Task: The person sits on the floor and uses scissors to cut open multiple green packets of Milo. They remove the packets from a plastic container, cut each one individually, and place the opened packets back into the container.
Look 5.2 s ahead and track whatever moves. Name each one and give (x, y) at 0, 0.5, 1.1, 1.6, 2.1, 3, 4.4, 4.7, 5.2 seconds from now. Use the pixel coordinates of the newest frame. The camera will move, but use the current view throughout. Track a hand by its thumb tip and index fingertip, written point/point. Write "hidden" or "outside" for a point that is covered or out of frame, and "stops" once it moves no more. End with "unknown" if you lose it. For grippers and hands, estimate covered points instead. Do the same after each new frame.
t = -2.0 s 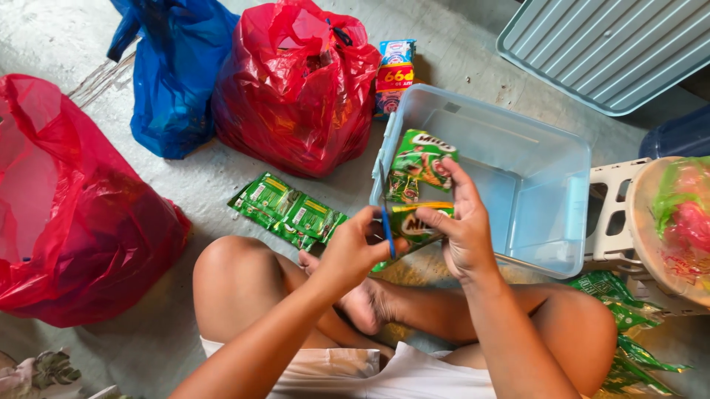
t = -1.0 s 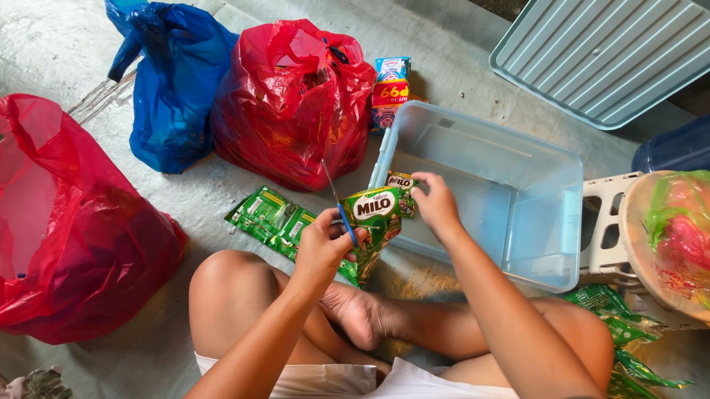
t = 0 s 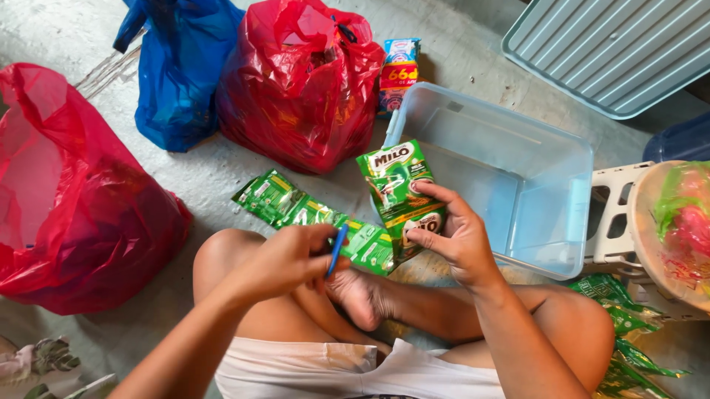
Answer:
blue-handled scissors: (342, 235) (338, 265) (342, 266) (346, 265) (348, 265) (352, 271) (377, 229) (378, 211) (350, 209)
strip of green Milo packets: (361, 239) (357, 241) (351, 240) (351, 240) (347, 242) (340, 243) (338, 230) (360, 263) (352, 258)
green Milo packet: (398, 177) (389, 182) (372, 196) (373, 200) (366, 205) (362, 220) (389, 188) (397, 185) (406, 172)
green Milo packet: (419, 231) (415, 239) (409, 247) (409, 248) (403, 252) (394, 268) (404, 245) (392, 236) (370, 238)
left hand: (344, 264)/(339, 258) (315, 298)/(331, 274) (317, 295)/(338, 268) (322, 288)/(342, 262) (326, 287)/(344, 264) (334, 288)/(344, 274) (383, 272)/(381, 227) (383, 239)/(381, 210) (358, 236)/(356, 214)
right hand: (410, 234)/(416, 187) (402, 244)/(409, 194) (400, 259)/(399, 206) (399, 259)/(406, 192) (394, 262)/(399, 196) (400, 265)/(392, 211) (400, 242)/(410, 187) (418, 217)/(420, 182) (420, 179)/(413, 172)

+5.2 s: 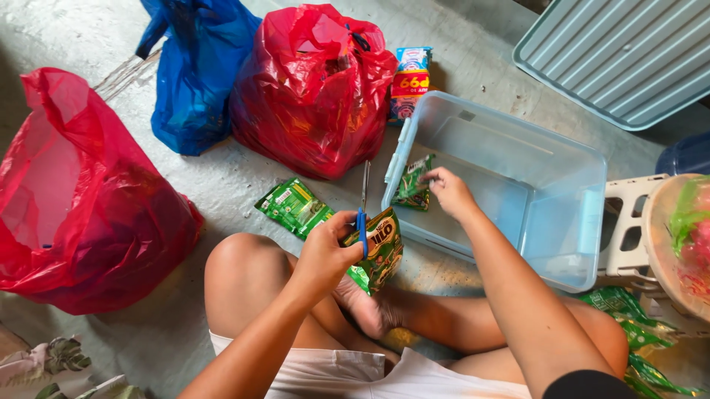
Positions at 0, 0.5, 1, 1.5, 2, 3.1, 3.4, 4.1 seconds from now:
blue-handled scissors: (362, 215) (364, 209) (361, 191) (333, 166) (362, 262) (369, 278) (372, 279) (377, 279)
strip of green Milo packets: (364, 264) (365, 266) (348, 250) (357, 258) (387, 267) (381, 263) stops
green Milo packet: (382, 244) (382, 238) (383, 223) (386, 213) (438, 184) (416, 202) (414, 206) (405, 211)
green Milo packet: hidden hidden hidden (412, 269) (454, 257) (446, 272) (445, 274) (438, 278)
left hand: (370, 243)/(368, 220) (374, 237)/(370, 214) (372, 221)/(374, 195) (352, 194)/(349, 176) (355, 301)/(345, 292) (342, 301)/(363, 275) (342, 302)/(367, 276) (347, 299)/(372, 278)
right hand: (428, 185)/(422, 178) (414, 215)/(417, 190) (409, 246)/(399, 204) (416, 268)/(416, 195) (453, 254)/(461, 188) (444, 276)/(441, 205) (442, 279)/(437, 209) (435, 283)/(430, 215)

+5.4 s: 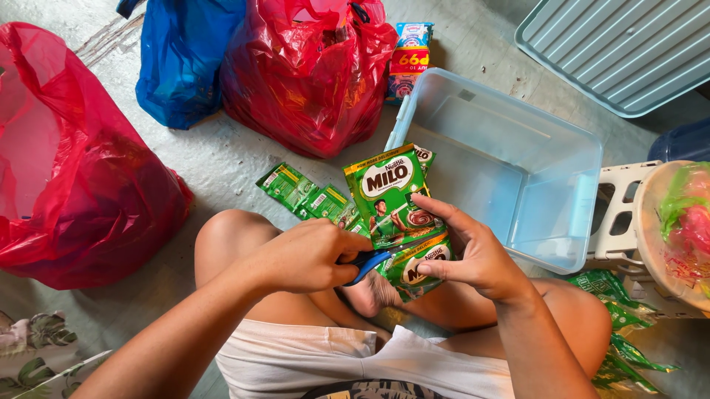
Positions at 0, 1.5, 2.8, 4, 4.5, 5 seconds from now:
blue-handled scissors: (379, 257) (399, 198) (343, 173) (383, 231) (380, 269) (380, 269)
strip of green Milo packets: (363, 229) (349, 217) (354, 240) (397, 254) (391, 250) (389, 249)
green Milo packet: (393, 196) (500, 128) (426, 156) stops
green Milo packet: (420, 266) (436, 212) (384, 178) (448, 187) (439, 195) (431, 202)
green Milo packet: hidden hidden hidden (451, 254) (457, 265) (453, 268)
left hand: (353, 275)/(356, 263) (412, 229)/(410, 208) (367, 196)/(362, 181) (372, 269)/(376, 254) (357, 302)/(364, 276) (350, 298)/(368, 273)
right hand: (420, 271)/(414, 201) (438, 202)/(492, 137) (434, 164)/(433, 151) (446, 250)/(469, 183) (443, 256)/(457, 182) (441, 263)/(450, 189)

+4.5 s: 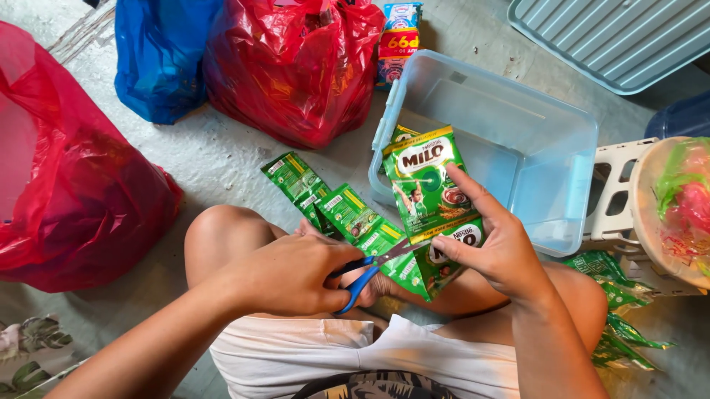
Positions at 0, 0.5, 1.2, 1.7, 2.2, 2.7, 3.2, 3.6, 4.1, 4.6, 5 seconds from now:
blue-handled scissors: (373, 262) (373, 262) (372, 260) (372, 260) (376, 260) (379, 260) (376, 259) (374, 263) (378, 266) (380, 249) (382, 194)
strip of green Milo packets: (383, 242) (381, 241) (382, 239) (377, 238) (373, 237) (369, 236) (367, 233) (355, 228) (354, 224) (355, 218) (378, 233)
green Milo packet: (429, 183) (422, 190) (421, 191) (412, 197) (407, 202) (403, 203) (401, 203) (396, 209) (394, 210) (409, 172) (429, 140)
green Milo packet: (450, 254) (447, 257) (446, 259) (438, 263) (433, 266) (429, 268) (425, 267) (418, 270) (417, 272) (412, 253) (417, 206)
left hand: (349, 296)/(356, 269) (343, 293)/(360, 266) (341, 286)/(358, 267) (342, 284)/(361, 256) (343, 286)/(362, 258) (350, 285)/(367, 259) (349, 281)/(366, 258) (352, 280)/(362, 266) (357, 280)/(351, 270) (354, 274)/(376, 231) (395, 223)/(390, 195)
right hand: (436, 245)/(448, 169) (434, 252)/(441, 176) (432, 253)/(440, 176) (424, 257)/(428, 181) (419, 261)/(422, 184) (416, 264)/(416, 187) (413, 264)/(411, 185) (416, 261)/(407, 190) (420, 261)/(405, 194) (424, 240)/(430, 162) (441, 177)/(454, 129)

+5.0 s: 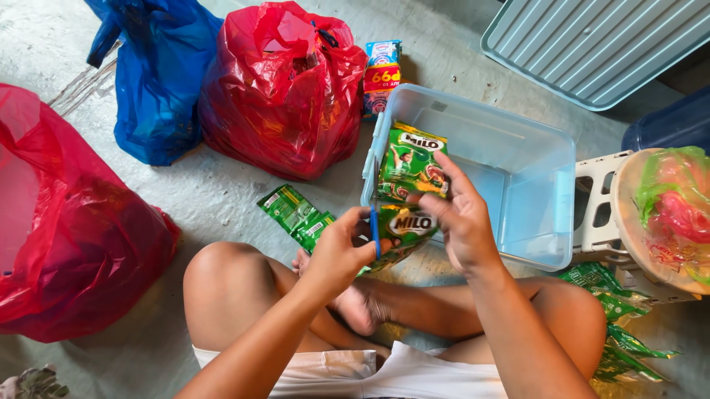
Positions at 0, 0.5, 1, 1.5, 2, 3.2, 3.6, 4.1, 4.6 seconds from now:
blue-handled scissors: (374, 217) (341, 205) (333, 197) (344, 167) (356, 237) (360, 275) stops
strip of green Milo packets: (372, 255) (362, 235) (356, 228) (363, 245) (381, 274) (371, 259) (371, 259) (364, 257) (355, 253)
green Milo packet: (414, 164) (407, 168) (397, 170) hidden hidden (382, 179) stops
green Milo packet: (407, 227) (373, 217) (367, 209) (395, 187) (415, 189) (395, 204) (394, 206) (386, 213) (378, 220)
left hand: (388, 245)/(382, 217) (360, 230)/(355, 205) (353, 222)/(347, 200) (373, 195)/(367, 177) (361, 272)/(368, 253) (336, 307)/(349, 284) (331, 305)/(347, 286) (333, 304)/(353, 278) (339, 301)/(359, 273)
right hand: (428, 199)/(436, 152) (417, 173)/(416, 164) (400, 182)/(406, 161) (425, 248)/(418, 177) (438, 244)/(449, 174) (425, 269)/(426, 190) (425, 270)/(425, 192) (418, 274)/(417, 196) (411, 280)/(410, 200)

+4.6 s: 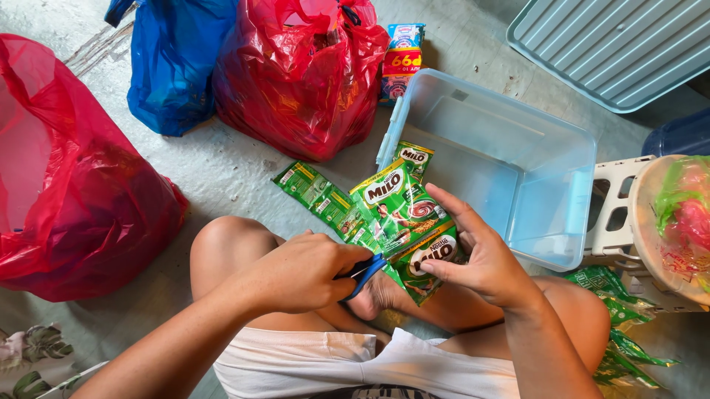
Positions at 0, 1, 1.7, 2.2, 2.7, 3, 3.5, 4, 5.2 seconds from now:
blue-handled scissors: (375, 262) (380, 265) (395, 250) (393, 203) (362, 199) (360, 195) (356, 158) (345, 160) (376, 260)
strip of green Milo packets: (368, 238) (356, 232) (368, 227) (387, 246) (375, 227) (375, 228) (376, 223) (410, 246) (416, 244)
green Milo packet: (396, 206) (391, 216) (413, 181) (422, 177) (411, 163) (410, 165) (414, 159) hidden hidden
left hand: (348, 284)/(370, 258) (359, 283)/(353, 273) (376, 272)/(393, 242) (399, 234)/(400, 204) (371, 228)/(369, 199) (372, 225)/(368, 198) (375, 198)/(376, 171) (362, 191)/(362, 177) (348, 296)/(370, 255)
right hand: (423, 270)/(428, 189) (422, 276)/(416, 210) (422, 261)/(436, 184) (458, 181)/(442, 172) (423, 165)/(420, 161) (408, 190)/(411, 174) (451, 210)/(409, 190) (434, 242)/(444, 173) (439, 259)/(446, 179)

